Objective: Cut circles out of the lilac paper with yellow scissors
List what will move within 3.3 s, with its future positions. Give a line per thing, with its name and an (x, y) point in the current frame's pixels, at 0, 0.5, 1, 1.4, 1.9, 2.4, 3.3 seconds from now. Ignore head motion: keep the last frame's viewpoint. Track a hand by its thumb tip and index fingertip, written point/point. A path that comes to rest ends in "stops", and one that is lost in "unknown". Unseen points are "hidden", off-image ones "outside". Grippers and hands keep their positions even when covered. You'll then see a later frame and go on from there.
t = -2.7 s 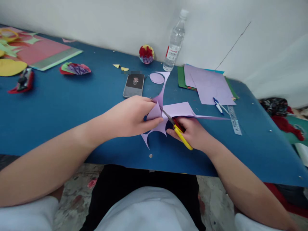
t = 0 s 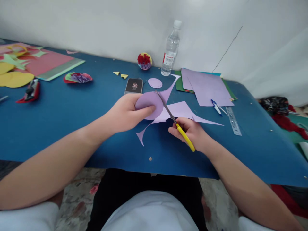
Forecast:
lilac paper circle with trailing scrap: hidden (152, 107) (152, 108) (153, 109) (151, 108) (151, 103) (148, 101)
right hand: (165, 130)/(175, 132) (167, 130)/(176, 132) (169, 131)/(174, 132) (169, 131)/(173, 133) (172, 130)/(176, 134) stops

